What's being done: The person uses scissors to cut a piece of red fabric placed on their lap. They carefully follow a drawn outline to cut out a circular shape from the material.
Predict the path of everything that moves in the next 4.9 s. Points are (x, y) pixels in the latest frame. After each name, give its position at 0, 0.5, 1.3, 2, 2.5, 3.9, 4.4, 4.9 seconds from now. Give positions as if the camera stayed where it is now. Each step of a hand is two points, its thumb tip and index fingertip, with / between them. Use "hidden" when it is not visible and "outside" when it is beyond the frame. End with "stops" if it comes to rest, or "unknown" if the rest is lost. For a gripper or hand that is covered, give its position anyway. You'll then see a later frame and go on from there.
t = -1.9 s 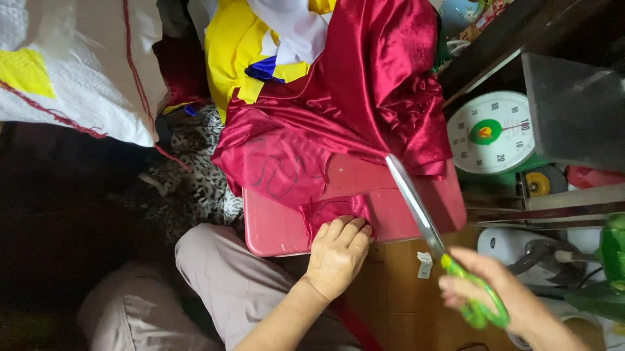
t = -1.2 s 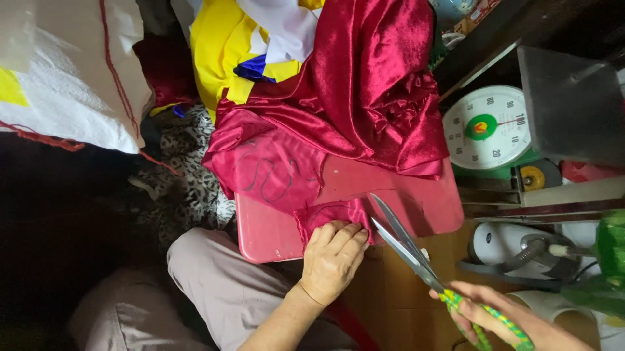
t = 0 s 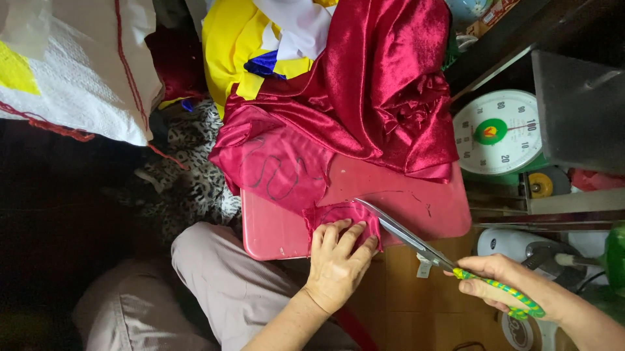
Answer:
scissors with green and yellow handles: (439, 260) (444, 261) (456, 253) (442, 242) (442, 229) (441, 223) (456, 273) (456, 281)
small round red fabric piece: (342, 224) (343, 224) (343, 226) (342, 225) (341, 228) (337, 228) (354, 223) (360, 221)
left hand: (373, 245)/(372, 238) (373, 245)/(372, 240) (370, 254)/(369, 246) (371, 255)/(368, 247) (369, 258)/(367, 249) (359, 264)/(361, 256) (353, 270)/(363, 251) (368, 254)/(379, 230)
right hand: (455, 286)/(468, 295) (459, 287)/(479, 294) (474, 283)/(480, 284) (458, 267)/(464, 267) (466, 257)/(452, 243) (468, 254)/(452, 233) (471, 304)/(470, 305) (464, 310)/(468, 319)

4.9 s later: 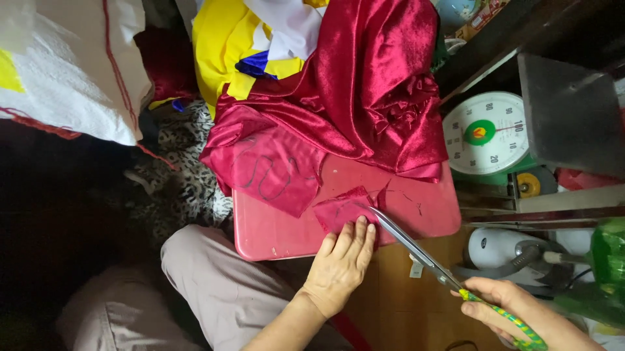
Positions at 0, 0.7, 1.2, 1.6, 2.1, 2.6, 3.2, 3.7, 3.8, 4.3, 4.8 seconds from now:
scissors with green and yellow handles: (446, 278) (442, 273) (432, 265) (444, 259) (451, 243) (440, 233) (450, 232) (452, 256) (455, 258) (454, 269) (449, 265)
small round red fabric piece: (352, 220) (349, 221) (347, 220) (348, 223) (348, 224) (347, 224) (346, 224) (334, 230) (334, 230) (333, 226) (338, 225)
left hand: (360, 253)/(371, 228) (366, 248)/(368, 230) (364, 251)/(366, 230) (364, 251)/(366, 233) (359, 253)/(363, 235) (358, 252)/(364, 236) (349, 257)/(358, 242) (319, 294)/(315, 288) (319, 288)/(308, 287) (349, 257)/(354, 228) (341, 247)/(346, 232)
right hand: (454, 307)/(459, 315) (455, 302)/(447, 300) (443, 292)/(453, 298) (459, 287)/(458, 283) (469, 272)/(472, 267) (458, 261)/(450, 252) (468, 261)/(472, 254) (469, 287)/(471, 280) (473, 287)/(471, 282) (475, 300)/(463, 290) (492, 292)/(463, 267)

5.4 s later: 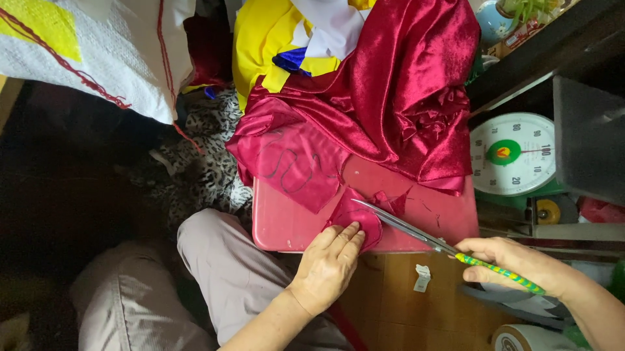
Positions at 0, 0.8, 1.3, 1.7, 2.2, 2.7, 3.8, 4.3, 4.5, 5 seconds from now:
scissors with green and yellow handles: (442, 247) (453, 265) (461, 266) (442, 264) (445, 267) (447, 277) (437, 270) (440, 276) (447, 286) (429, 272)
small round red fabric piece: (354, 222) (360, 227) (353, 229) (352, 229) (348, 230) (344, 227) (345, 227) (346, 230) stops
left hand: (356, 246)/(361, 232) (352, 250)/(362, 238) (332, 241)/(349, 237) (327, 238)/(350, 237) (323, 250)/(344, 239) (355, 251)/(362, 235) (351, 251)/(358, 240) (348, 255)/(353, 242) stops
right hand: (462, 275)/(470, 276) (467, 291)/(466, 295) (477, 296)/(475, 296) (458, 293)/(459, 290) (459, 297)/(463, 297) (458, 305)/(465, 309) (452, 302)/(453, 292) (463, 309)/(456, 296) (477, 313)/(461, 285) (443, 302)/(447, 294)

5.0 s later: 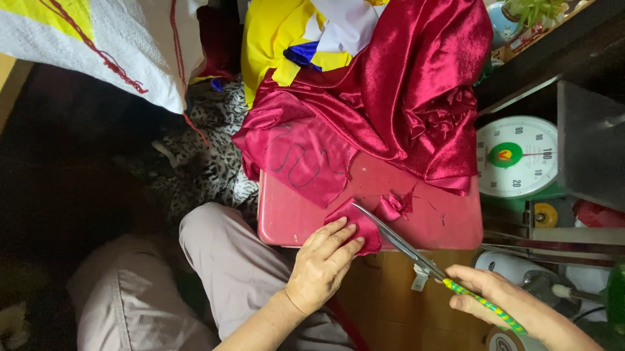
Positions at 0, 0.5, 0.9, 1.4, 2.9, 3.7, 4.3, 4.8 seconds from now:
scissors with green and yellow handles: (434, 271) (441, 266) (442, 258) (446, 263) (434, 244) (428, 232) (431, 238) (423, 232)
small round red fabric piece: (353, 228) (352, 231) (346, 231) (339, 230) (328, 239) (325, 242) stops
left hand: (356, 253)/(360, 240) (352, 257)/(357, 247) (341, 256)/(351, 247) (335, 255)/(346, 245) (316, 260)/(327, 255) stops
right hand: (447, 301)/(450, 293) (457, 298)/(458, 287) (463, 289)/(445, 273) (482, 286)/(459, 263) (456, 275)/(452, 262) (454, 267)/(444, 241) (456, 269)/(449, 252) (444, 274)/(447, 240)

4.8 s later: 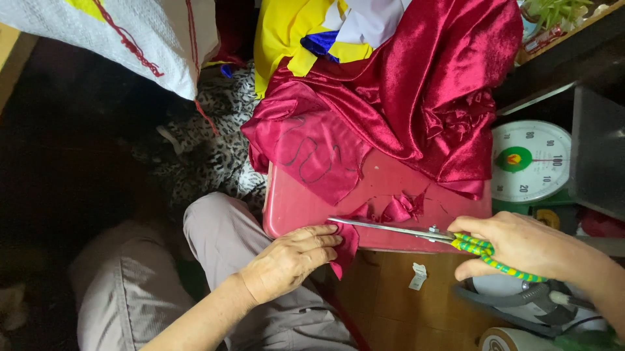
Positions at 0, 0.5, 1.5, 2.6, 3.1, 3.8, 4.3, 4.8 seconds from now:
scissors with green and yellow handles: (436, 235) (452, 245) (450, 199) (450, 199) (450, 199) (450, 199) (450, 199) (445, 192)
small round red fabric piece: (338, 244) (333, 245) (387, 272) (331, 273) (327, 256) (347, 238) (364, 229) (368, 228)
left hand: (326, 260)/(338, 254) (323, 260)/(332, 253) (388, 305)/(398, 285) (303, 250)/(309, 261) (317, 241)/(310, 241) (342, 228)/(336, 222) (360, 220)/(356, 213) (360, 223)/(365, 211)
right hand: (457, 279)/(461, 245) (468, 278)/(466, 263) (456, 265)/(373, 244) (353, 273)/(329, 259) (352, 253)/(334, 237) (366, 257)/(367, 201) (440, 226)/(440, 194) (470, 238)/(463, 195)

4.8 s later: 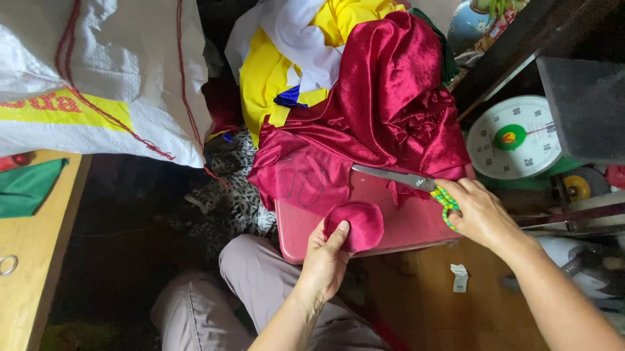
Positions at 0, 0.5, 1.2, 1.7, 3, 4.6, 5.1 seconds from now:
scissors with green and yellow handles: (423, 182) (434, 210) (422, 258) (418, 262) (420, 261) hidden hidden
small round red fabric piece: (353, 226) (347, 222) (356, 228) (354, 231) (357, 228) outside outside
left hand: (345, 224)/(348, 213) (338, 220)/(342, 210) (346, 224)/(353, 211) (344, 228)/(352, 213) (347, 224)/(356, 211) outside outside
right hand: (456, 216)/(437, 180) (443, 251)/(442, 213) (463, 308)/(445, 273) (458, 309)/(434, 272) (448, 287)/(414, 278) unknown

